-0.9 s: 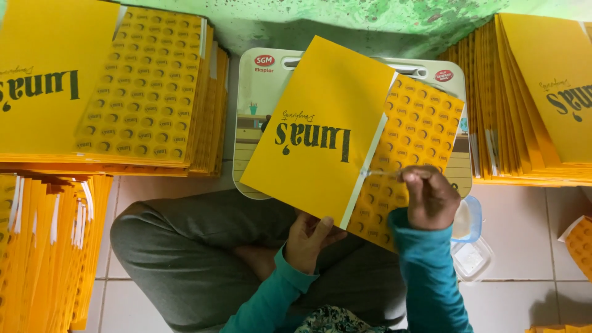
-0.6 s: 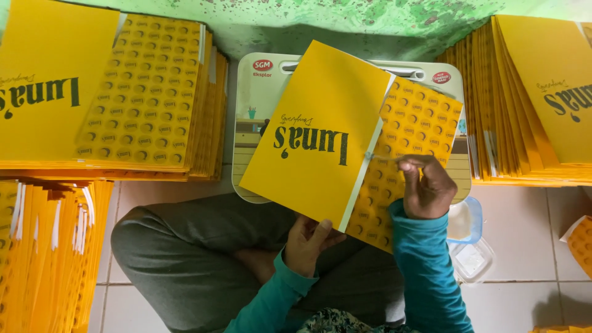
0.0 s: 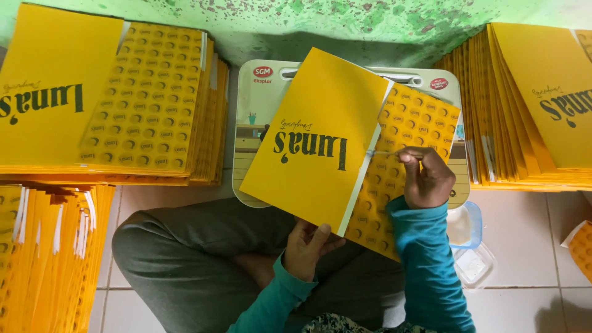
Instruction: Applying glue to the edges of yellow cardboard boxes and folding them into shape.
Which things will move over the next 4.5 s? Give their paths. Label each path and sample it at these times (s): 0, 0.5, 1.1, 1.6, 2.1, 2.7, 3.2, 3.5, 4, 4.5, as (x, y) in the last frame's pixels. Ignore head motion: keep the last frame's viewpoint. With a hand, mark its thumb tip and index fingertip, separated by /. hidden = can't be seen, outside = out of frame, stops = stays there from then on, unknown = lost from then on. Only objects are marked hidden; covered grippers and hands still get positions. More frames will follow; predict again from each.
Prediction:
thin glue applicator stick: (388, 153) (379, 194) hidden hidden hidden hidden (426, 122) (395, 137) (390, 143) (395, 122)
right hand: (404, 151)/(402, 153) (398, 193)/(393, 190) (382, 168)/(373, 159) (377, 171)/(365, 165) (404, 143)/(391, 137) (393, 148)/(383, 134) (431, 115)/(432, 103) (413, 127)/(415, 117) (399, 137)/(401, 130) (405, 115)/(405, 110)

